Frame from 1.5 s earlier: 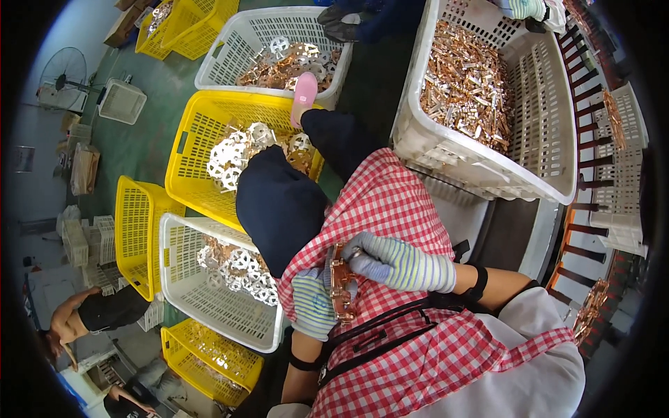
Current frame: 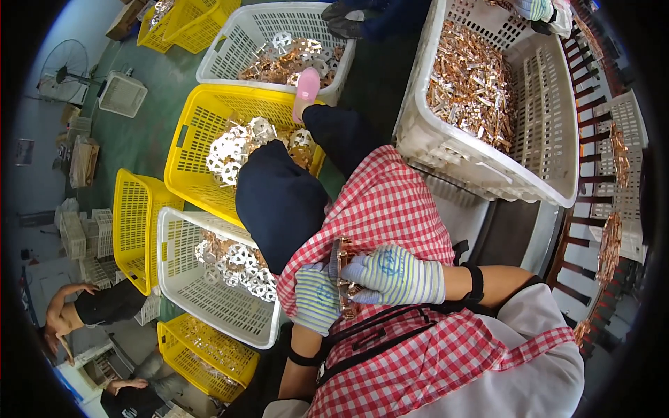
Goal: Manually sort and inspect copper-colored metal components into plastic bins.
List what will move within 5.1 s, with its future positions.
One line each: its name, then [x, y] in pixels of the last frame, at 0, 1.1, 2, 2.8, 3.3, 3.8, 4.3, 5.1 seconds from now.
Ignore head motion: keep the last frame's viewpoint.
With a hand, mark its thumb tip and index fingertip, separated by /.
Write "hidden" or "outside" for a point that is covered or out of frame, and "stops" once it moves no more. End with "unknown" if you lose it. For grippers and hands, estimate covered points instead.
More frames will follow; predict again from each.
round copper disc with clips: [344, 278] [324, 277] [348, 298] [357, 271] [356, 278] [367, 281] [345, 302] [345, 257]
left hand: [343, 280]/[336, 256] [338, 275]/[330, 242] [336, 285]/[357, 259] [363, 281]/[338, 229] [361, 286]/[345, 240] [367, 283]/[364, 239] [337, 282]/[351, 271] [372, 279]/[364, 243]
right hand: [347, 297]/[344, 276] [554, 119]/[560, 97] [368, 256]/[361, 248] [367, 274]/[368, 259] [361, 277]/[362, 261] [380, 283]/[386, 272] [553, 118]/[567, 90] [377, 232]/[366, 212]

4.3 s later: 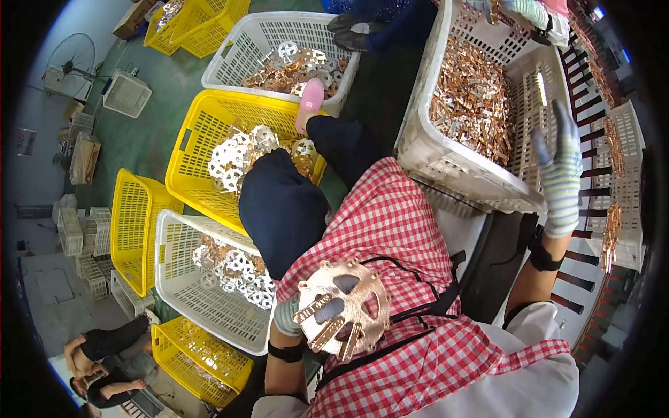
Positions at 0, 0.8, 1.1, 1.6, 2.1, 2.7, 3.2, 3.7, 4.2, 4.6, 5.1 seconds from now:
round copper disc with clips: [343, 308] [345, 264] [339, 278] [360, 283] [331, 287] [356, 296] [329, 292] [349, 297] [352, 300] [352, 300] [359, 304]
handful of small copper clips: hidden hidden hidden hidden hidden hidden [414, 274] [394, 267] [377, 261] [376, 261] [386, 268]
left hand: [335, 290]/[349, 279] [371, 285]/[364, 251] [355, 279]/[345, 260] [353, 288]/[344, 264] [344, 293]/[335, 267] [359, 295]/[352, 283] [345, 291]/[346, 276] [366, 296]/[355, 270] [366, 297]/[358, 275] [370, 298]/[360, 272] [372, 302]/[363, 271]
right hand: [545, 130]/[559, 103] [376, 239]/[365, 221] [361, 290]/[354, 260] [367, 300]/[364, 293] [397, 239]/[386, 248] [359, 272]/[359, 274] [401, 251]/[398, 259] [361, 255]/[362, 256] [367, 271]/[370, 264] [365, 269]/[375, 266] [372, 270]/[373, 277]

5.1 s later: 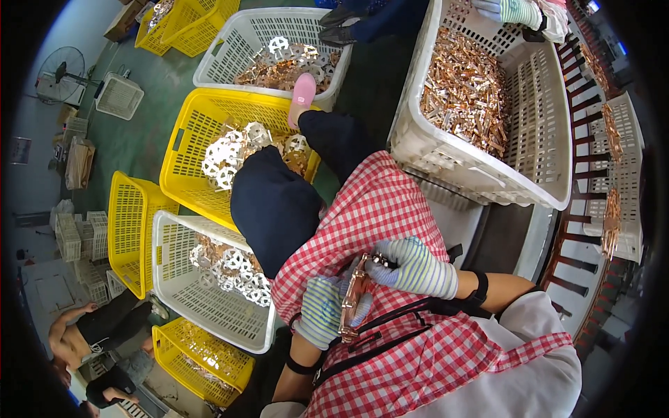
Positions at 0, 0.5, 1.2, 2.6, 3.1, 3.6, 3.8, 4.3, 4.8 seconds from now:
round copper disc with clips: [355, 298] [261, 275] hidden hidden hidden hidden hidden hidden hidden
round copper disc with clips: hidden hidden [574, 304] [305, 247] [304, 302] [326, 311] [310, 306] [324, 301] [322, 299]
handful of small copper clips: [383, 261] [533, 108] hidden hidden hidden hidden hidden hidden hidden
left hand: [370, 296]/[360, 264] [280, 266]/[277, 238] [206, 189]/[223, 170] [322, 286]/[314, 267] [306, 307]/[308, 282] [328, 316]/[321, 285] [303, 305]/[309, 285] [327, 317]/[312, 286] [319, 313]/[311, 301]
right hand: [368, 263]/[370, 270] [530, 134]/[533, 124] [586, 243]/[581, 219] [328, 313]/[324, 333] [324, 310]/[320, 291] [325, 310]/[331, 295] [348, 297]/[346, 301] [315, 311]/[317, 306] [315, 330]/[315, 312]

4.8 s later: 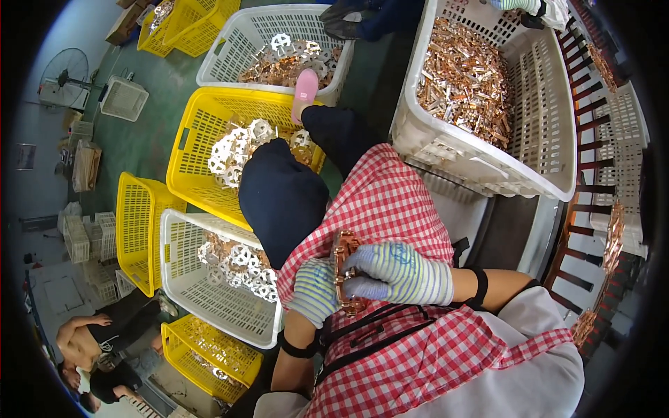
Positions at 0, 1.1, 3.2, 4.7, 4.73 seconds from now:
round copper disc with clips: [346, 273] [348, 265] [353, 274] [359, 263] [347, 258]
left hand: [346, 284]/[338, 272] [346, 275]/[339, 263] [368, 288]/[357, 248] [358, 280]/[343, 262] [356, 279]/[343, 264]
right hand: [350, 289]/[348, 270] [355, 299]/[356, 287] [375, 230]/[375, 236] [370, 270]/[372, 264] [374, 267]/[374, 266]

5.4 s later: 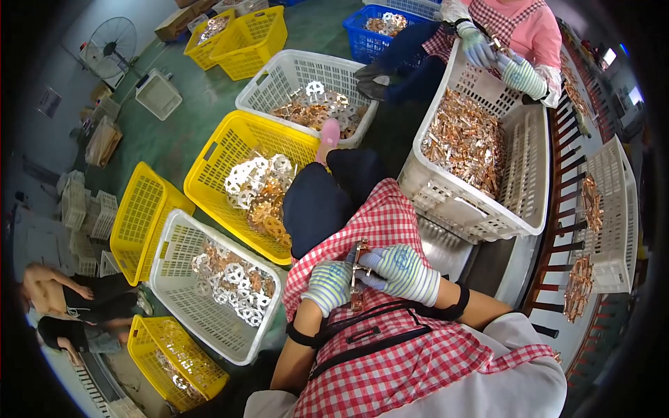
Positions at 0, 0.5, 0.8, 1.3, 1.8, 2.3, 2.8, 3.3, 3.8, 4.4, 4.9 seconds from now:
round copper disc with clips: [358, 276] [348, 269] [345, 260] [360, 260] [323, 210] hidden hidden hidden hidden hidden hidden
round copper disc with clips: hidden hidden hidden hidden hidden [559, 357] [579, 315] [587, 218] [306, 264] [288, 335] [304, 349]
left hand: [353, 285]/[349, 251] [354, 276]/[345, 263] [347, 276]/[342, 266] [349, 273]/[346, 260] [323, 204]/[337, 192] [504, 88]/[492, 98] [315, 144]/[312, 130] [352, 200]/[355, 177] [323, 298]/[329, 252] [289, 320]/[305, 311] [315, 351]/[314, 317]
right hand: [360, 278]/[363, 269] [351, 279]/[353, 271] [346, 280]/[341, 272] [361, 276]/[360, 263] [442, 228]/[446, 214] [547, 206]/[552, 195] [566, 294]/[562, 274] [548, 235]/[551, 224] [325, 275]/[310, 284] [314, 308]/[326, 302] [328, 321]/[331, 326]

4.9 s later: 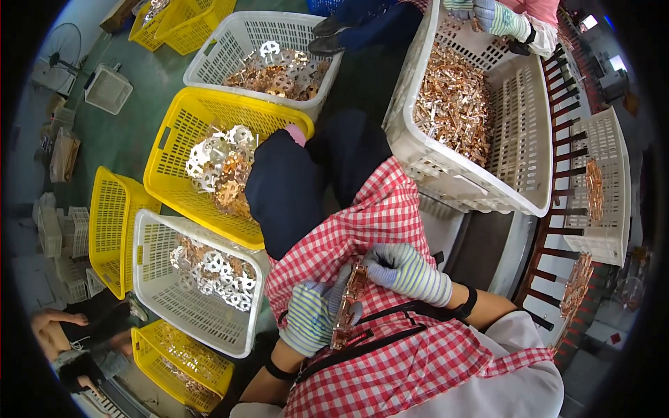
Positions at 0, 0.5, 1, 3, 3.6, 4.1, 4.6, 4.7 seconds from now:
round copper disc with clips: [348, 303] [340, 305] [340, 303] [329, 292] [349, 290] [323, 289] [335, 285] [341, 287]
handful of small copper clips: hidden hidden hidden [411, 289] [368, 280] [434, 279] hidden hidden
left hand: [354, 304]/[344, 269] [353, 307]/[349, 277] [357, 304]/[338, 264] [339, 293]/[336, 274] [348, 293]/[337, 245] [326, 289]/[326, 272] [340, 288]/[332, 255] [351, 289]/[346, 261]
right hand: [364, 266]/[366, 272] [380, 277]/[383, 274] [352, 265]/[351, 261] [385, 287]/[385, 284] [352, 294]/[349, 286] [444, 260]/[439, 251] [518, 145]/[524, 116] [462, 216]/[459, 189]

